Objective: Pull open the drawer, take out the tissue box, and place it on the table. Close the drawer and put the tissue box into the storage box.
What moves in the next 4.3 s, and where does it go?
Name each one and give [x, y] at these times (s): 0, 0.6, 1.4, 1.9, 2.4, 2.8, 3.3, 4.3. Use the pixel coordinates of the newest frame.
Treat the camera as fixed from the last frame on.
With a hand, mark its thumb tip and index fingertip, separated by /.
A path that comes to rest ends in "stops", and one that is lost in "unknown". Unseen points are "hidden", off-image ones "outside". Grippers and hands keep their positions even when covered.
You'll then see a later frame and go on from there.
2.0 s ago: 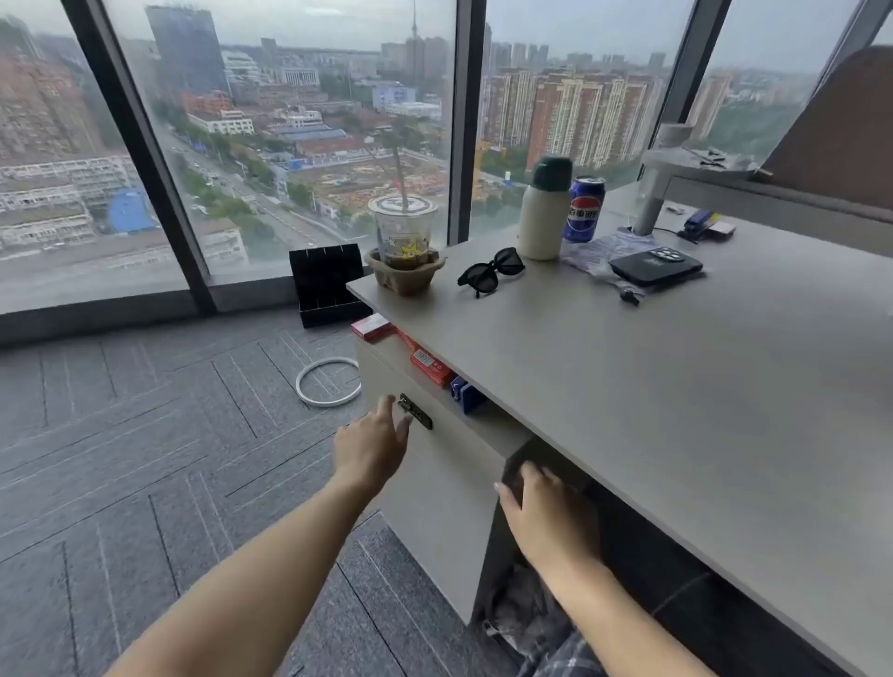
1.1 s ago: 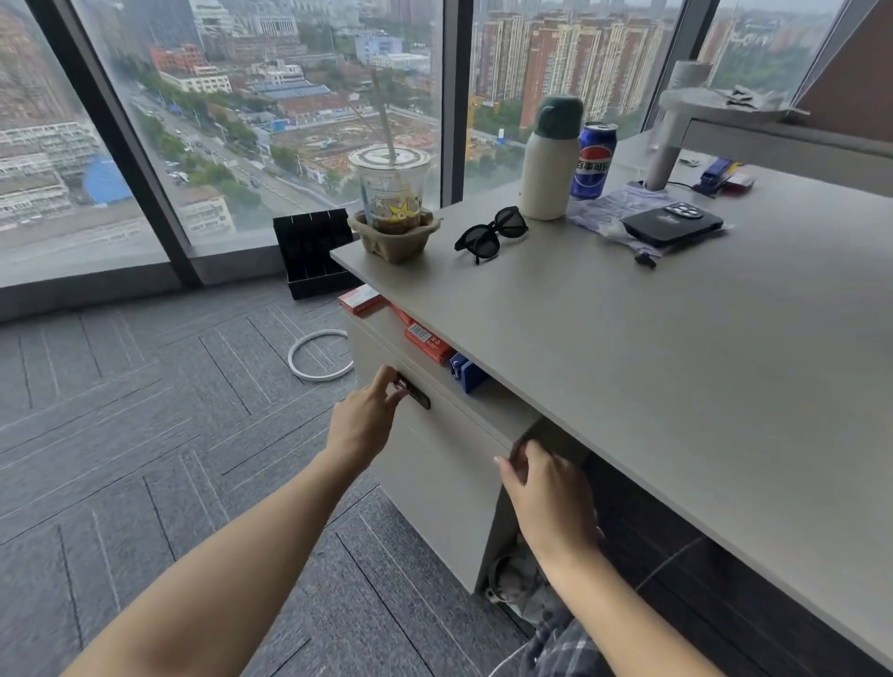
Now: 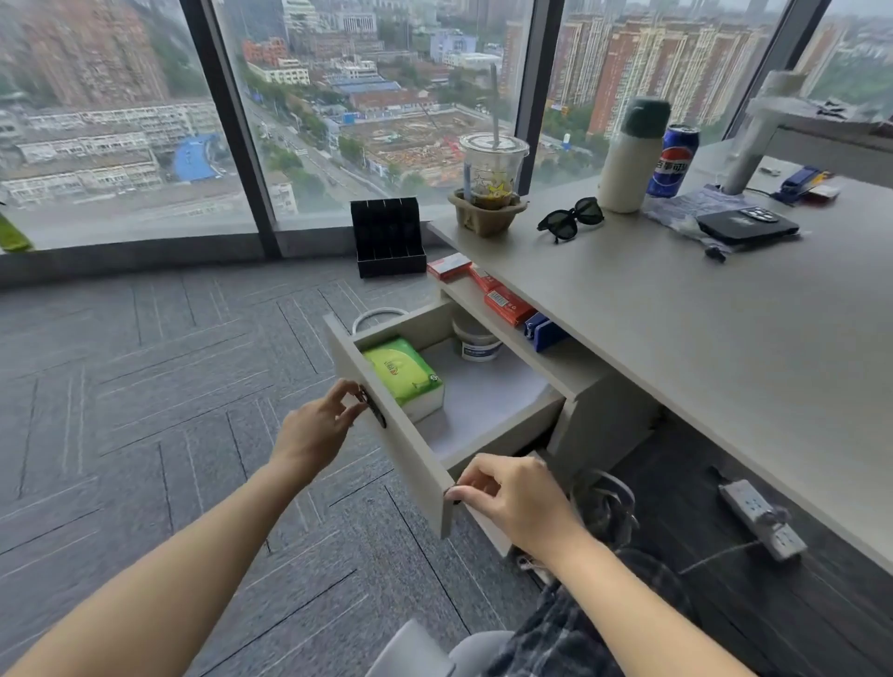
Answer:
grey cabinet drawer: [412, 416] [420, 414] [420, 414] [420, 414] [420, 414] [420, 414] [420, 414] [466, 380]
green tissue pack: [403, 377] [397, 374] [419, 380] [416, 332] [606, 276] [652, 307] stops
left hand: [366, 399]/[359, 391] [393, 351]/[392, 330] [391, 394]/[420, 342] [386, 355]/[414, 288] [561, 303]/[575, 217] [626, 314]/[626, 251] [387, 373]/[373, 332] [487, 405]/[452, 353]
right hand: [446, 489]/[463, 486] [422, 401]/[429, 367] [426, 412]/[449, 358] [424, 368]/[447, 294] [617, 325]/[652, 246] [676, 340]/[704, 282] [453, 443]/[461, 413] [533, 445]/[538, 418]

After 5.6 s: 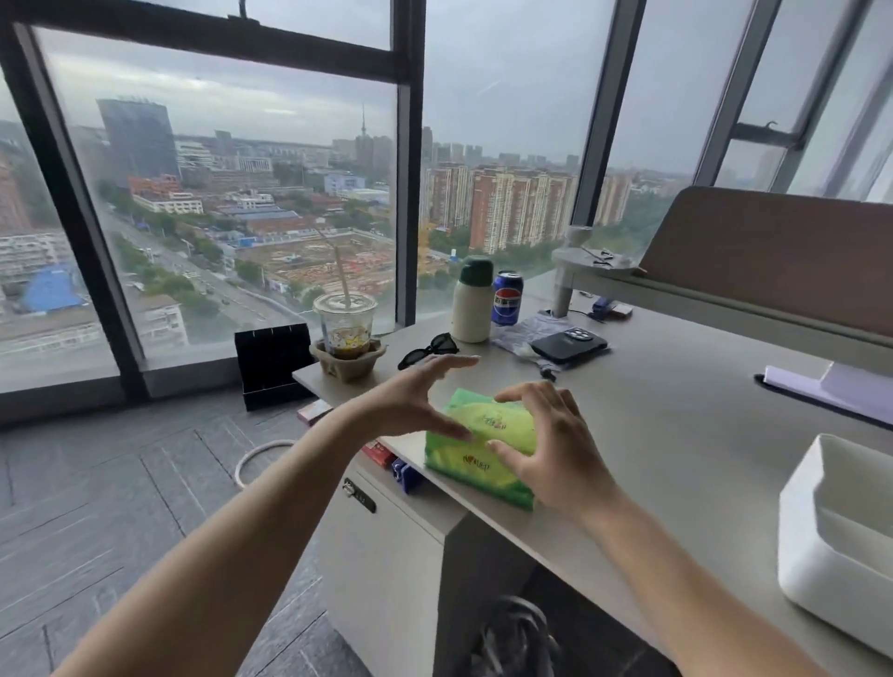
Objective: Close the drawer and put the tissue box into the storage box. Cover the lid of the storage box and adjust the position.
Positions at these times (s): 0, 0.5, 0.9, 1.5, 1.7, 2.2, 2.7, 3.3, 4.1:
green tissue pack: [483, 447] [533, 407] [833, 379] outside outside outside outside stops
left hand: [470, 440]/[479, 362] [505, 433]/[539, 350] [778, 406]/[796, 301] outside outside outside outside outside outside
right hand: [488, 444]/[499, 398] [550, 448]/[565, 359] [864, 438]/[868, 314] outside outside outside outside unknown

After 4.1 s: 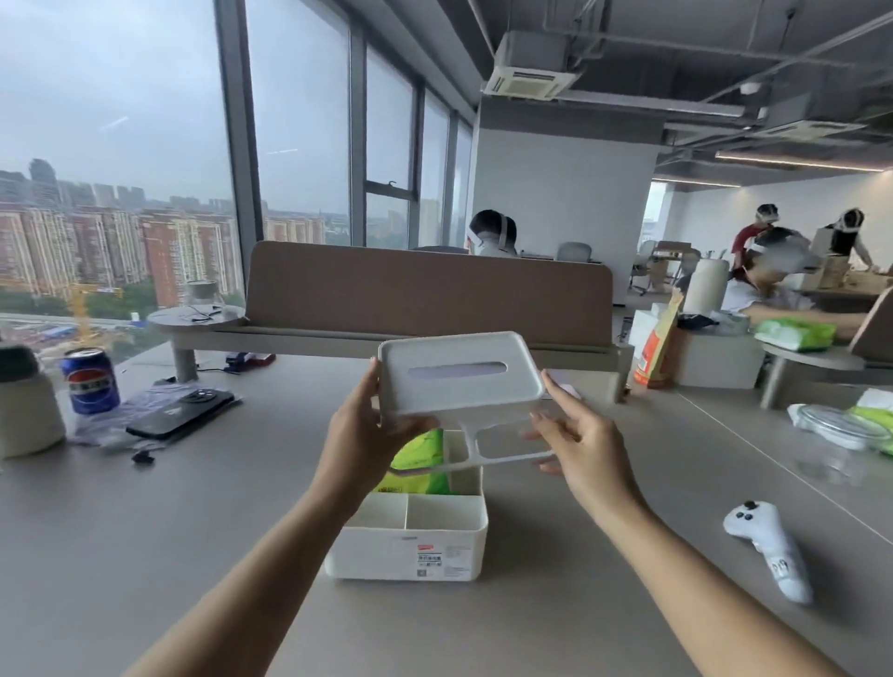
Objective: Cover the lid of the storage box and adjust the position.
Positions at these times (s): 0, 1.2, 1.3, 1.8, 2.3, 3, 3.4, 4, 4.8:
white slotted lid: [463, 398] [417, 465] [417, 466] [415, 472] [417, 473] [420, 481] [414, 477] stops
left hand: [439, 422]/[400, 355] [379, 475]/[371, 449] [378, 475]/[370, 445] [372, 480]/[350, 422] [372, 456]/[358, 426] [391, 463]/[392, 422] [375, 477]/[378, 452] [372, 486]/[386, 460] [352, 517]/[341, 446]
right hand: [534, 413]/[544, 372] [474, 470]/[480, 452] [474, 472]/[481, 445] [470, 483]/[471, 458] [463, 455]/[465, 442] [433, 458]/[438, 420] [428, 480]/[423, 447] [419, 498]/[415, 457] [449, 513]/[459, 454]

